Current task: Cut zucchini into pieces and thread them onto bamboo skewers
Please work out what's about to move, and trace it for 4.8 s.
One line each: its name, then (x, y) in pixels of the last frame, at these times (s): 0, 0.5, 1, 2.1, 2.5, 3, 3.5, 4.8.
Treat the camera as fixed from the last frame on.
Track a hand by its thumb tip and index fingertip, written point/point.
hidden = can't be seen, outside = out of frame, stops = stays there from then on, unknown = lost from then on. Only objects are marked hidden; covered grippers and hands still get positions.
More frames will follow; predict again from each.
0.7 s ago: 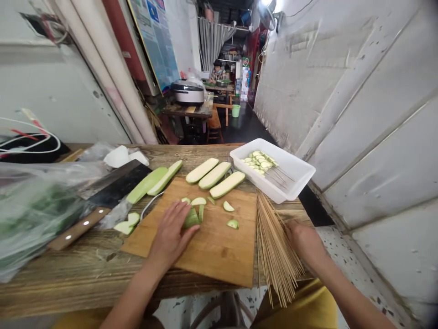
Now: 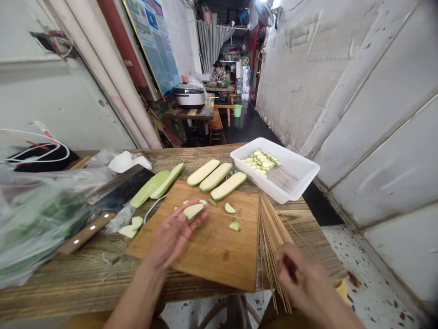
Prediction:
bamboo skewer: hidden (204, 257) (202, 256) (203, 253) (204, 253) (206, 253) (202, 234) (207, 232)
half-moon zucchini slice: (193, 211) (180, 218) (179, 220) (180, 220) (181, 221) (186, 220) (190, 207) (202, 210)
left hand: (193, 213)/(200, 201) (171, 217)/(183, 205) (166, 215)/(181, 204) (170, 216)/(181, 203) (173, 217)/(182, 203) (180, 214)/(188, 202) (186, 201)/(194, 197) (197, 203)/(203, 202)
right hand: (281, 261)/(277, 266) (216, 283)/(206, 265) (217, 282)/(207, 268) (219, 280)/(207, 267) (222, 281)/(207, 266) (219, 277)/(206, 267) (210, 254)/(200, 251) (209, 249)/(197, 249)

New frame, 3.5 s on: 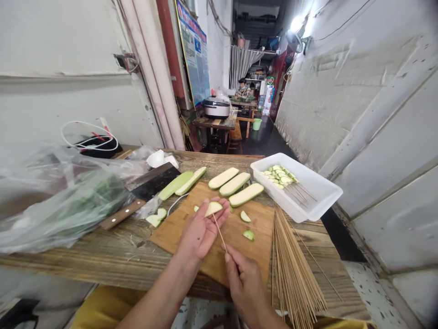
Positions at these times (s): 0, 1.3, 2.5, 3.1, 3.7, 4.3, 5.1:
bamboo skewer: (221, 236) (226, 235) (232, 238) (252, 230) (248, 233) (245, 236) (220, 245)
half-moon zucchini slice: (214, 208) (224, 213) (234, 232) (255, 241) (252, 247) (250, 251) (228, 264)
left hand: (211, 202)/(218, 199) (219, 205)/(226, 205) (234, 222)/(239, 225) (234, 216)/(233, 207) (220, 209)/(222, 204) (214, 227)/(218, 215) (197, 206)/(211, 198)
right hand: (227, 256)/(217, 251) (227, 251)/(214, 249) (236, 251)/(227, 263) (256, 253)/(248, 262) (255, 260)/(247, 269) (253, 263)/(245, 272) (234, 276)/(228, 291)

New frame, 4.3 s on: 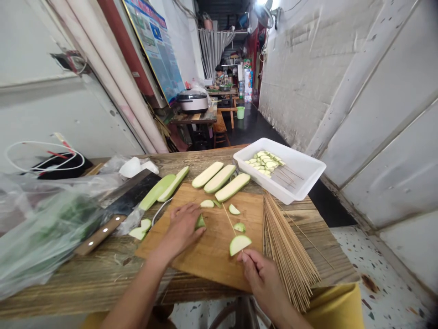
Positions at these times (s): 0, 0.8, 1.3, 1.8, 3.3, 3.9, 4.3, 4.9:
bamboo skewer: (233, 230) (206, 245) (206, 247) (207, 247) (206, 246) (208, 247) (206, 245) (209, 241)
half-moon zucchini slice: (240, 244) (217, 263) (216, 262) (216, 263) (216, 262) (216, 262) (214, 259) (216, 255)
half-moon zucchini slice: hidden (183, 210) (186, 214) (186, 214) (186, 213) (188, 214) (189, 211) (196, 210)
left hand: (202, 227)/(206, 213) (175, 211)/(191, 198) (182, 210)/(193, 202) (183, 210)/(193, 201) (183, 209)/(193, 201) (186, 210)/(194, 202) (186, 206)/(195, 201) (193, 206)/(200, 202)
right hand: (244, 256)/(238, 265) (223, 274)/(220, 290) (219, 274)/(216, 288) (218, 273)/(216, 290) (219, 273)/(216, 289) (220, 273)/(216, 289) (218, 270)/(213, 285) (219, 266)/(213, 281)

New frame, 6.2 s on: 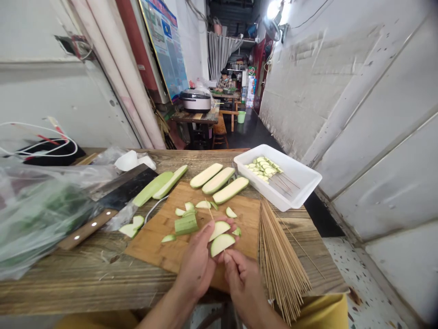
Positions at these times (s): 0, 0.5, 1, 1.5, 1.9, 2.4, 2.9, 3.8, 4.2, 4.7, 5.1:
bamboo skewer: (218, 234) (236, 238) (229, 239) (203, 249) (206, 248) (205, 245) stops
half-moon zucchini slice: (222, 244) (242, 249) (235, 256) (213, 267) (215, 266) stops
half-moon zucchini slice: (220, 229) (237, 235) (230, 241) (206, 251) (208, 250) (207, 248) (209, 249) (209, 250) (209, 249) stops
left hand: (215, 221)/(224, 217) (196, 228)/(198, 214) (201, 229)/(204, 213) (179, 210)/(193, 204) (182, 208)/(190, 204) (181, 208)/(189, 204) (183, 208)/(192, 203) (185, 207)/(195, 202) (190, 208)/(198, 203) (185, 202)/(196, 201) (189, 205)/(197, 199)
right hand: (227, 255)/(221, 272) (246, 262)/(238, 272) (240, 267)/(233, 278) (219, 278)/(216, 297) (219, 278)/(216, 295) (218, 274)/(215, 292) (219, 276)/(215, 293) (220, 275)/(215, 293) (219, 275)/(216, 292) (215, 272)/(210, 288) (220, 273)/(213, 291)

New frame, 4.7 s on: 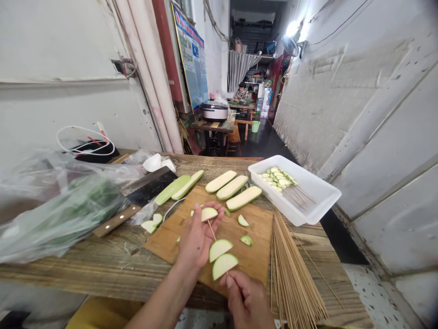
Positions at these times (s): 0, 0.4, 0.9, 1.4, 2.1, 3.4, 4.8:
bamboo skewer: (218, 247) (219, 248) (221, 248) (221, 249) (223, 249) (248, 243) (249, 247)
half-moon zucchini slice: (224, 265) (227, 268) (228, 268) (227, 269) (229, 269) (254, 259) (254, 263)
half-moon zucchini slice: (220, 249) (222, 250) (223, 250) (223, 252) (225, 251) (250, 244) (250, 248)
half-moon zucchini slice: (209, 214) (210, 215) (214, 217) (215, 218) (218, 222) (245, 230) (245, 235)
left hand: (203, 205)/(213, 205) (207, 208)/(214, 203) (211, 209)/(218, 206) (210, 213)/(218, 208) (217, 218)/(223, 215) (205, 232)/(205, 219) (223, 211)/(220, 201)
right hand: (227, 278)/(221, 293) (232, 280)/(224, 297) (231, 281)/(223, 297) (232, 282)/(224, 301) (232, 281)/(225, 301) (259, 271)/(251, 283) (259, 275)/(251, 286)

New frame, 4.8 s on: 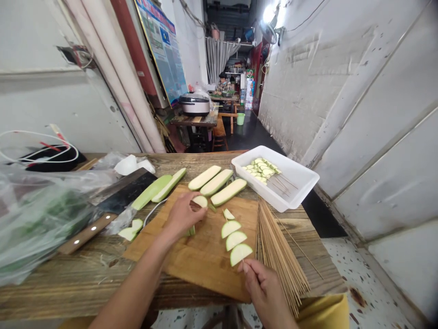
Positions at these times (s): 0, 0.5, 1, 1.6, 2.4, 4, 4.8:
bamboo skewer: (235, 239) (221, 246) (219, 244) (220, 243) (221, 240) (258, 196) hidden
half-moon zucchini slice: (240, 254) (228, 264) (227, 262) (228, 262) (227, 258) (261, 200) hidden
half-moon zucchini slice: (235, 240) (222, 249) (220, 248) (222, 248) (222, 243) (254, 191) hidden
half-moon zucchini slice: (230, 228) (215, 237) (214, 236) (216, 236) (217, 231) (248, 184) hidden
small half-moon zucchini slice: (200, 201) (201, 209) (204, 211) (207, 213) (212, 215) (242, 177) hidden
left hand: (207, 207)/(203, 198) (197, 208)/(200, 207) (201, 209)/(206, 208) (203, 211)/(208, 208) (209, 214)/(214, 210) (183, 229)/(178, 211) unknown
right hand: (244, 265)/(238, 276) (232, 276)/(226, 289) (231, 273)/(226, 287) (231, 274)/(227, 288) (230, 268)/(224, 281) (275, 218)/(272, 223) (285, 211)/(286, 211)

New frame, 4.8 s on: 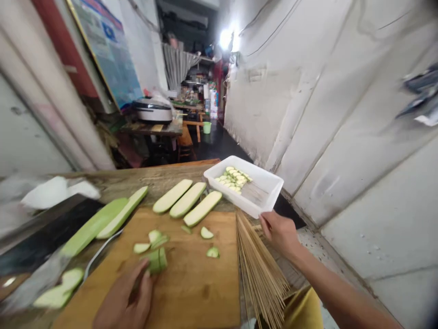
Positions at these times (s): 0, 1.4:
right hand: (261, 217)/(262, 216) (214, 315)/(201, 296)

